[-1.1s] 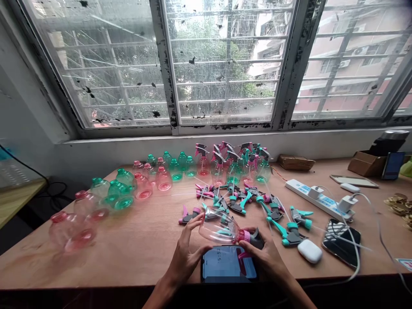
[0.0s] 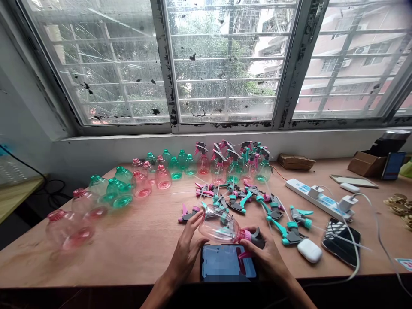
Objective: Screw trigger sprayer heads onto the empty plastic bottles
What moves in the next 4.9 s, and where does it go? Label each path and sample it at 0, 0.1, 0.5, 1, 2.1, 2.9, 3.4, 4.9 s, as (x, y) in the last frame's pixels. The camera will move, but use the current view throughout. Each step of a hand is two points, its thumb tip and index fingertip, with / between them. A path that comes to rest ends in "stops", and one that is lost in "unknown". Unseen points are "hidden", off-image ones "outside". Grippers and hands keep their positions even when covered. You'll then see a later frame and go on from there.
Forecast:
clear pink plastic bottle: (219, 226) (220, 225) (219, 226) (218, 226) (219, 228) (220, 228) (221, 231) (224, 234)
left hand: (206, 236)/(206, 217) (207, 237)/(206, 217) (208, 238)/(205, 217) (210, 241)/(206, 218) (207, 237)/(206, 225) (209, 243)/(206, 224) (213, 248)/(207, 225) (209, 247)/(208, 226)
right hand: (241, 239)/(242, 234) (242, 238)/(242, 234) (241, 239)/(242, 234) (241, 237)/(242, 234) (240, 238)/(242, 233) (245, 237)/(244, 235) (245, 238)/(244, 238) (247, 237)/(246, 245)

